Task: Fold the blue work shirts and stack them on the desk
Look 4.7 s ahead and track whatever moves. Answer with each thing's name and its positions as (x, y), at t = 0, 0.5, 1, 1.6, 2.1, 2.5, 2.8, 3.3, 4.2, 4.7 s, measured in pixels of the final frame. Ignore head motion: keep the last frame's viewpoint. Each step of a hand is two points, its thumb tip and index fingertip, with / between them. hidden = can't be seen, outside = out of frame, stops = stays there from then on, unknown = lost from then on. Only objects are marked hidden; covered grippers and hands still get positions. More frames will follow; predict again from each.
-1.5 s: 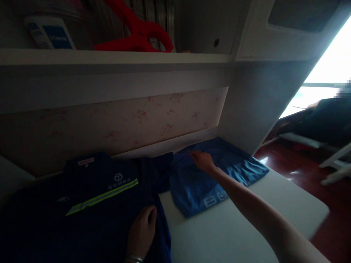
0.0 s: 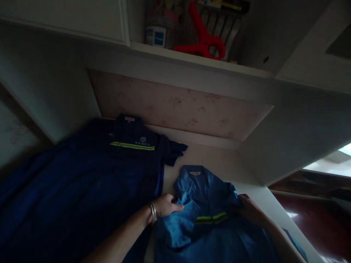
light blue work shirt: (214, 234) (97, 202) (107, 183) (116, 186) (111, 200) (89, 212) (85, 200) (104, 185) (105, 181) (106, 182)
left hand: (183, 209)/(182, 210) (43, 135)/(63, 130) (109, 151)/(109, 144) (94, 200)/(89, 188) (42, 228)/(29, 229) outside (42, 191)/(42, 179) (149, 175)/(149, 180) stops

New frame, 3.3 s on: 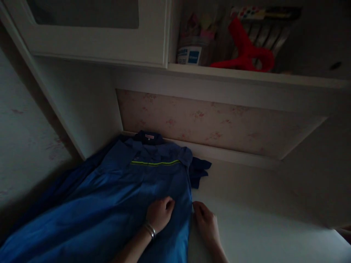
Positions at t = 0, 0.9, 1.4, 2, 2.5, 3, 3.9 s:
light blue work shirt: (129, 208) (129, 206) (130, 207) (129, 206) (181, 227) (217, 256) (198, 236)
left hand: (173, 197)/(173, 203) (173, 199)/(174, 202) (173, 199)/(174, 202) (178, 256)/(179, 240) outside (186, 198)/(181, 182) (131, 164)/(132, 165)
right hand: (195, 201)/(191, 203) (194, 200)/(190, 203) (194, 201)/(190, 203) (182, 197)/(182, 189) (248, 200)/(241, 193) (300, 247)/(295, 242) (223, 167)/(223, 166)

